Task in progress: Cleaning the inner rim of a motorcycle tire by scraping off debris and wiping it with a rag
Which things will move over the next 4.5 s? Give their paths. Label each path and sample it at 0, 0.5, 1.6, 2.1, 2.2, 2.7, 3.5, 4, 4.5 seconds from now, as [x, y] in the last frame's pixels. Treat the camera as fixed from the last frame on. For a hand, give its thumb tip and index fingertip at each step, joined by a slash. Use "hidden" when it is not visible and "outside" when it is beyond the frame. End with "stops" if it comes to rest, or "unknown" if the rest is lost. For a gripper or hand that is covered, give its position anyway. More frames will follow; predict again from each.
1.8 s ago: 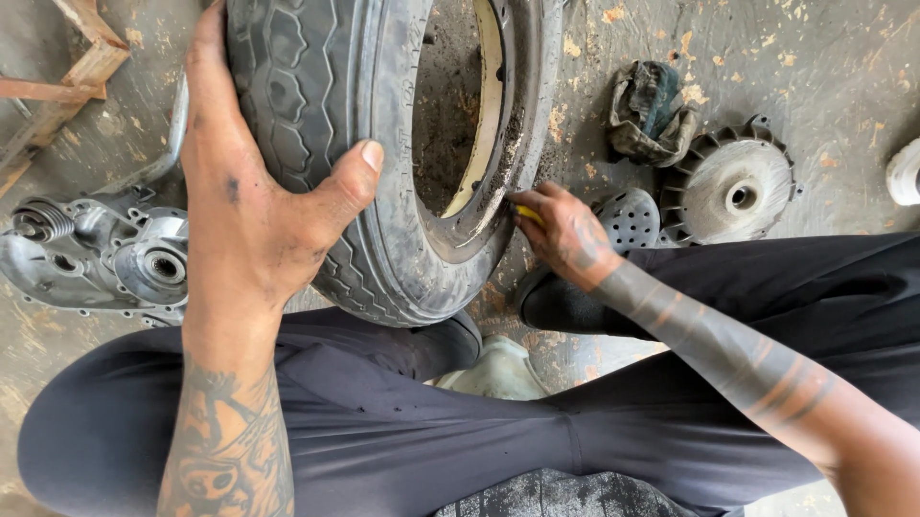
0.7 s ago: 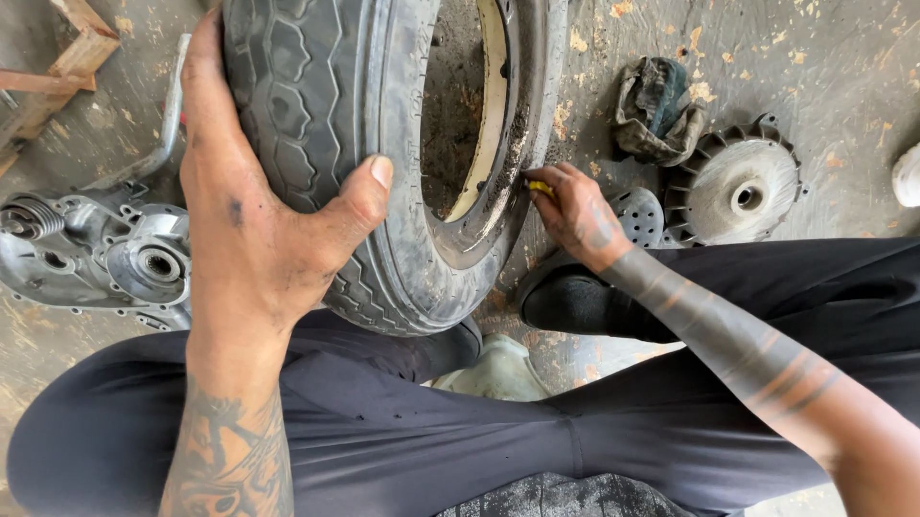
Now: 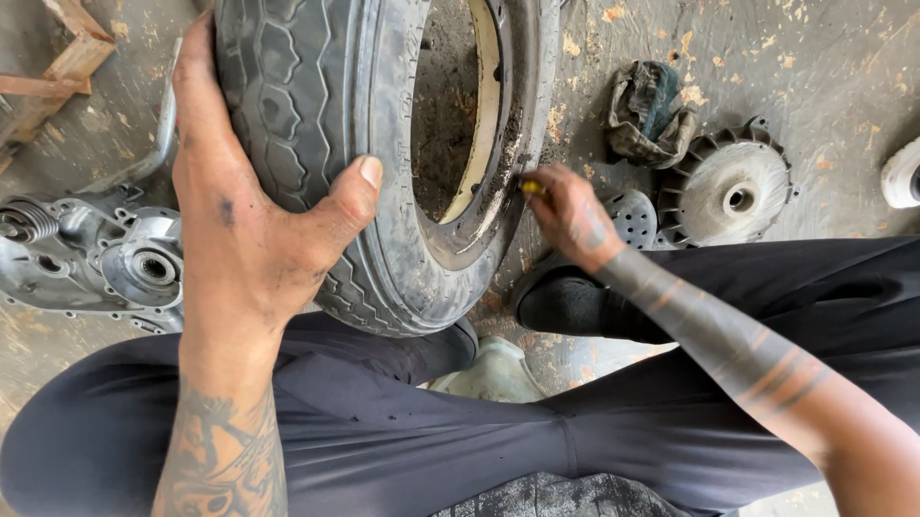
black scooter tire with metal rim: [391, 129] [387, 130] [383, 138] [381, 136] [376, 138] [384, 137] [377, 145] stops
yellow utility knife: [532, 188] [524, 212] [536, 183] [540, 165] [540, 161] [543, 143] [593, 160] [626, 171] [627, 171]
left hand: [373, 173]/[217, 15] [369, 174]/[219, 21] [379, 174]/[215, 16] [366, 172]/[203, 18] [364, 172]/[203, 18] [364, 175]/[209, 26] [369, 177]/[202, 27] stops
right hand: [530, 194]/[519, 177] [520, 216]/[509, 203] [529, 187]/[521, 170] [542, 154]/[536, 154] [538, 152]/[537, 150] [531, 143]/[536, 141] [523, 167]/[522, 163] [522, 154]/[527, 149] [524, 167]/[520, 158]

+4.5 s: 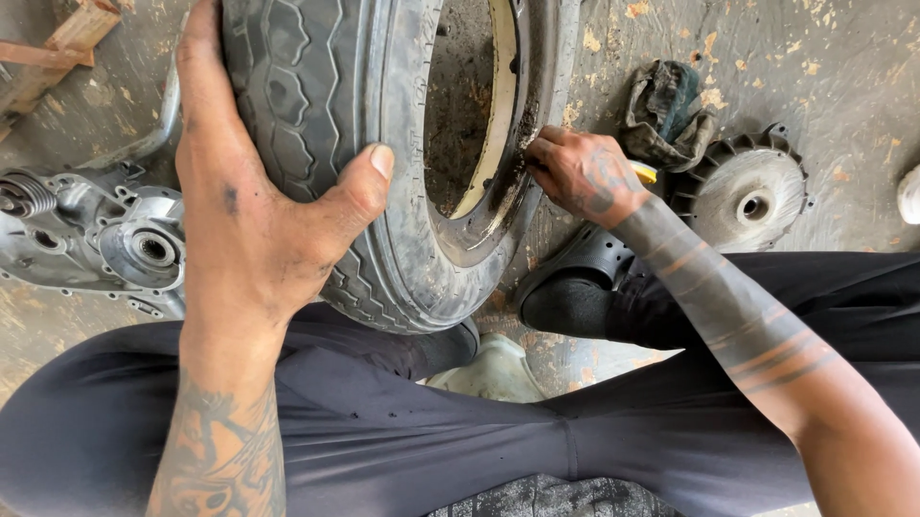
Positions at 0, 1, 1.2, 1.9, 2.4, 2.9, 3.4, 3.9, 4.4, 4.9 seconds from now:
yellow utility knife: [641, 171] hidden hidden [646, 175] [568, 153] [570, 152] [563, 162] [558, 164] [552, 183] [549, 186]
left hand: [387, 159]/outside [391, 160]/outside [370, 162]/outside [344, 161]/outside [363, 160]/outside [360, 161]/outside [360, 165]/outside [360, 157]/outside [369, 159]/outside [378, 160]/outside
right hand: [536, 163]/[532, 153] [548, 174]/[542, 148] [557, 217]/[527, 172] [554, 138]/[553, 138] [556, 157]/[550, 144] [555, 155]/[553, 147] [555, 168]/[549, 159] [549, 168]/[548, 161] [541, 187]/[540, 184] [542, 190]/[539, 185]

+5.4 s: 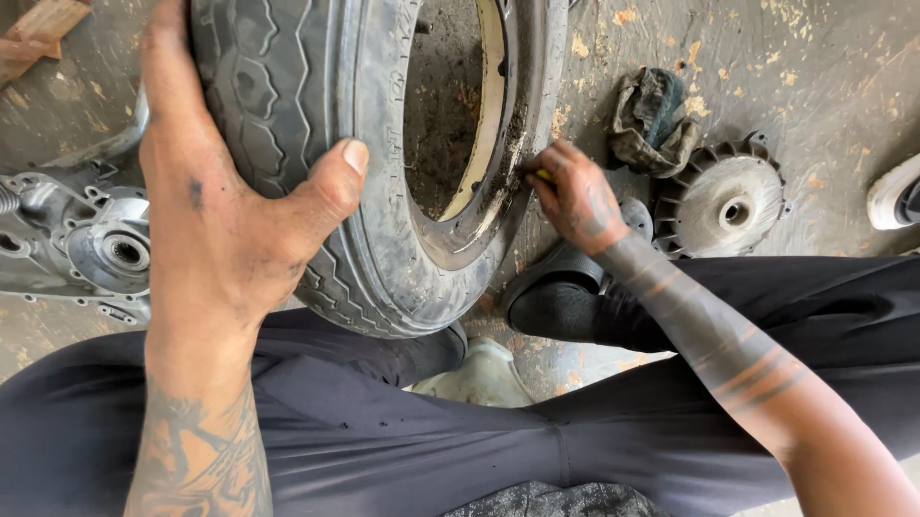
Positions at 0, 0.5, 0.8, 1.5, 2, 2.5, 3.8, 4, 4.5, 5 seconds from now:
yellow utility knife: [542, 174] [533, 204] [533, 208] [533, 219] [534, 210] [538, 215] hidden hidden hidden hidden
right hand: [533, 176]/[529, 172] [523, 208]/[522, 204] [517, 219]/[512, 214] [524, 228]/[516, 219] [520, 216]/[518, 212] [523, 218]/[521, 212] [518, 217]/[518, 212] [510, 231]/[507, 223] stops

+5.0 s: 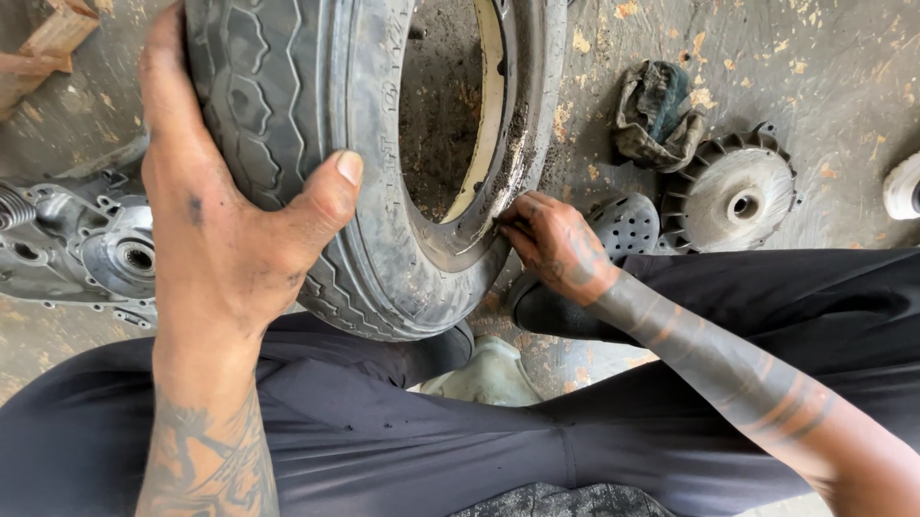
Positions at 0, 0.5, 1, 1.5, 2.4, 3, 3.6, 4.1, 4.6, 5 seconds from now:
right hand: [507, 233]/[507, 225] [508, 232]/[509, 224] [504, 232]/[505, 225] [505, 237]/[504, 228] [498, 247]/[498, 240] [498, 256]/[498, 251] [496, 262]/[497, 251] [501, 264]/[505, 255] [498, 260]/[500, 253] [509, 255]/[512, 245]

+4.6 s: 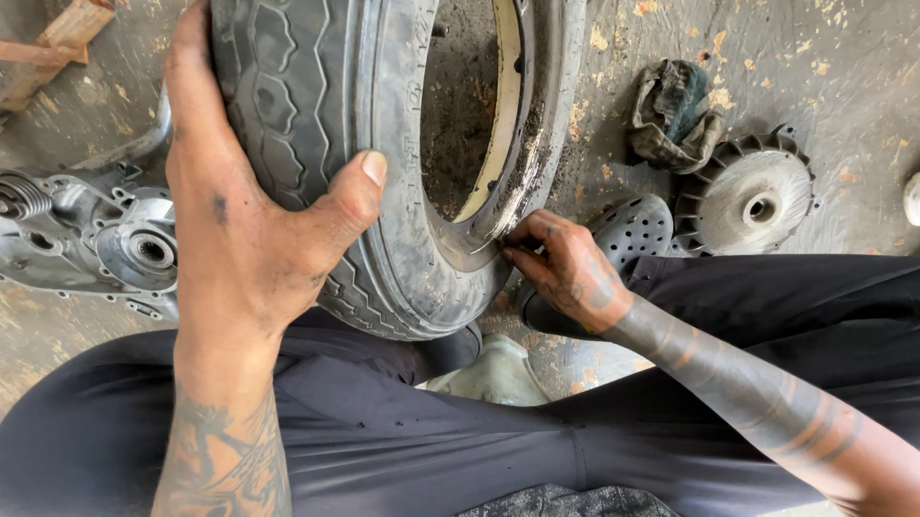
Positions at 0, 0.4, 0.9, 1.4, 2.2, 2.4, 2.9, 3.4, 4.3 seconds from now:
black scooter tire with metal rim: [400, 132] [397, 134] [402, 131] [417, 117] [411, 118] [403, 119] [399, 119] [398, 120] [426, 128]
yellow utility knife: hidden hidden hidden [584, 347] [562, 339] [563, 340] [566, 343] [557, 334] [642, 179]
left hand: [382, 169]/outside [377, 173]/[216, 4] [371, 170]/[214, 3] [366, 164]/[232, 1] [380, 172]/[229, 5] [368, 175]/[223, 10] [381, 168]/[218, 9] [379, 167]/[212, 4] [354, 153]/[210, 58]
right hand: [510, 257]/[512, 250] [521, 252]/[524, 242] [515, 244]/[513, 237] [498, 271]/[491, 258] [498, 259]/[498, 251] [499, 260]/[500, 254] [496, 265]/[500, 258] [494, 267]/[498, 261] [661, 116]/[663, 106]

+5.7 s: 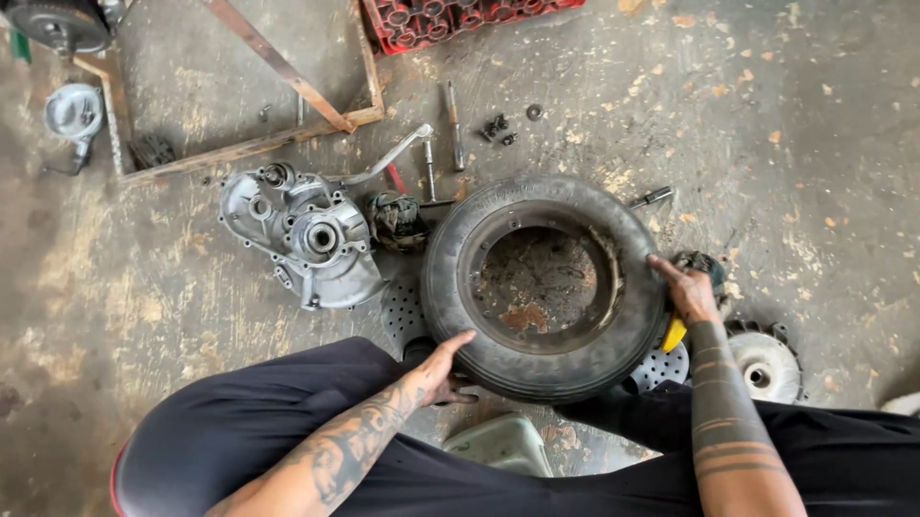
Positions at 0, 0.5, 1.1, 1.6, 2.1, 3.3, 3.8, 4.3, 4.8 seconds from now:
black scooter tire with metal rim: [543, 287] [536, 271] [543, 279] [547, 273] [559, 266] stops
yellow utility knife: [676, 329] [664, 307] [667, 355] [679, 351] [683, 325] [670, 305] [615, 245] [614, 242] [604, 244]
left hand: [471, 331]/[458, 349] [471, 355]/[458, 346] [475, 246]/[438, 218] [474, 240]/[437, 210] [476, 253]/[439, 259] [432, 218]/[416, 170] [511, 189]/[497, 163] [505, 190]/[504, 176] [507, 190]/[505, 177]
right hand: [646, 265]/[655, 274] [631, 241]/[650, 241] [637, 301]/[627, 294] [659, 310]/[648, 276] [668, 242]/[662, 248] [677, 283]/[684, 261] [614, 256]/[621, 236] [604, 245]/[616, 227] [593, 247]/[605, 230]

